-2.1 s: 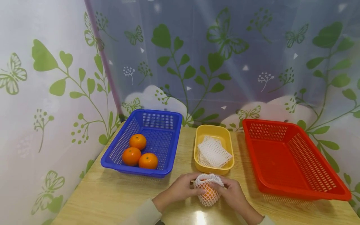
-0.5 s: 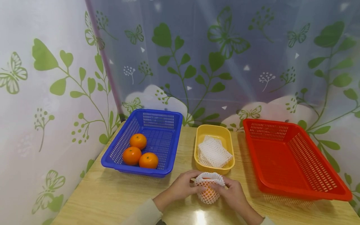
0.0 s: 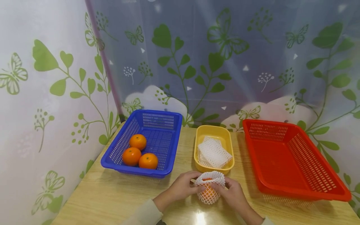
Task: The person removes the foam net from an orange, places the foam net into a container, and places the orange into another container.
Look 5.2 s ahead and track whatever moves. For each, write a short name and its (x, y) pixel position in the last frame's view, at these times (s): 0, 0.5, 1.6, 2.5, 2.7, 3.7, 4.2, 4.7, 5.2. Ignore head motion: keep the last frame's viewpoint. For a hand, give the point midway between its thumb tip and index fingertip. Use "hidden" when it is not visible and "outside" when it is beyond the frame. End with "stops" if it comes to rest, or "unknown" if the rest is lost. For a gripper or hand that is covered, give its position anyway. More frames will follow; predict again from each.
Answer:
white foam net: (210, 186) (210, 185) (211, 185) (211, 183) stops

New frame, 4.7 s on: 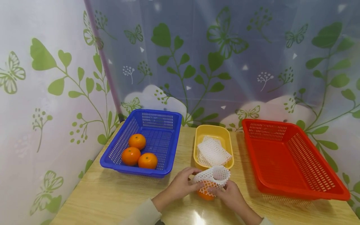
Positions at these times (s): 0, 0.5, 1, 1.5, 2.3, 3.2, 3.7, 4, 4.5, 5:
white foam net: (213, 178) (212, 181) (214, 178) (215, 176) (215, 171) (222, 157) (219, 148) (214, 147) stops
right hand: (208, 180) (212, 179) (210, 177) (209, 177) (212, 172) (218, 158) (218, 151) (219, 148) (218, 146) (217, 144)

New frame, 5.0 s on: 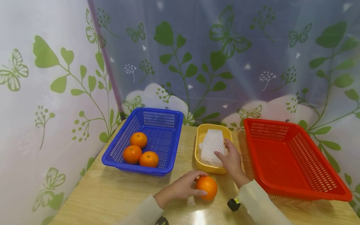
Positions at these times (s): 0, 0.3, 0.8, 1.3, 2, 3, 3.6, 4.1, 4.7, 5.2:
orange: (206, 188) (206, 188) (206, 188) (206, 190) (199, 179) (166, 154) (150, 142) (146, 138) (144, 132) (143, 123)
left hand: (206, 180) (206, 180) (206, 180) (207, 182) (198, 171) (165, 147) (151, 137) (149, 135) (147, 128) (145, 115)
right hand: (218, 143) (217, 143) (211, 145) (207, 151) (201, 156) (183, 156) (170, 156) stops

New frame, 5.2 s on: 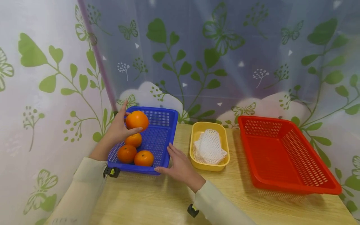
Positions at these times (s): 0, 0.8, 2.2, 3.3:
orange: (137, 122) (148, 126) (152, 140) (153, 145)
left hand: (138, 114) (152, 122) (157, 135) (160, 138)

